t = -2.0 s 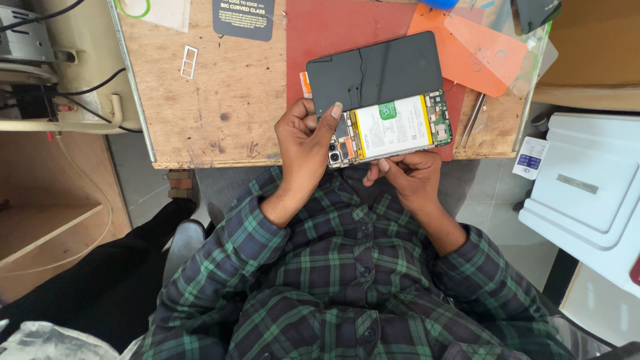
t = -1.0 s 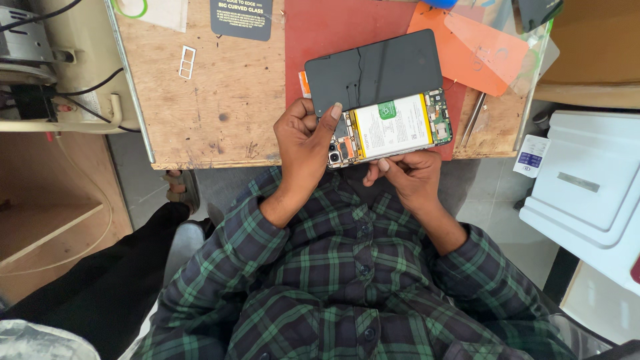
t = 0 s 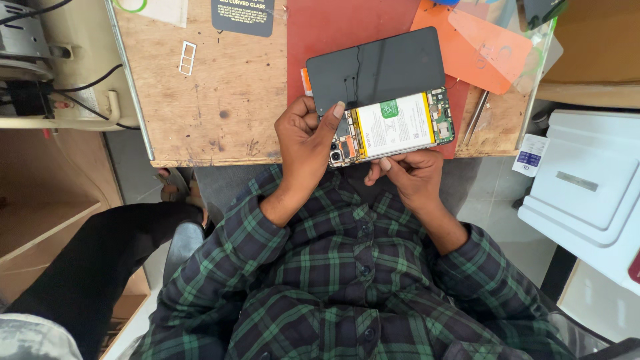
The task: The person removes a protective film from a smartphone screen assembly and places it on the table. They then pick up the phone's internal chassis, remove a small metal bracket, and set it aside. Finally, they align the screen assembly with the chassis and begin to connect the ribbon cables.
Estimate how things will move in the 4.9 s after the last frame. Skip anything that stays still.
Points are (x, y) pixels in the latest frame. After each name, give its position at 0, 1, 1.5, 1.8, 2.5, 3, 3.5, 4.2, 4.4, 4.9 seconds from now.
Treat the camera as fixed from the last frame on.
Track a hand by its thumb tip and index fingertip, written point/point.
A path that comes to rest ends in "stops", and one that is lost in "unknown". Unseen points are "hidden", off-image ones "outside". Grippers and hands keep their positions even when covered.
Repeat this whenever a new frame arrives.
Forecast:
left hand: (338, 106)/(335, 110) (338, 107)/(334, 113) (339, 107)/(334, 112) (338, 109)/(333, 112) (338, 109)/(334, 112) (339, 109)/(335, 112) (341, 109)/(338, 111) (344, 150)/(324, 111) (348, 162)/(351, 140) (337, 144)/(342, 129)

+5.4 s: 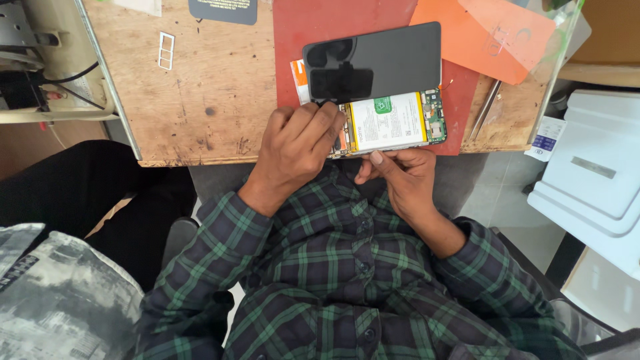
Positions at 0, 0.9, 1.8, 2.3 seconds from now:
open phone chassis with battery: (382, 123) (374, 124) (359, 136) (359, 136)
left hand: (334, 129)/(340, 110) (326, 131)/(327, 125) stops
right hand: (376, 153)/(366, 154) (363, 136)/(364, 131) (347, 114)/(358, 113) (347, 118)/(347, 110)

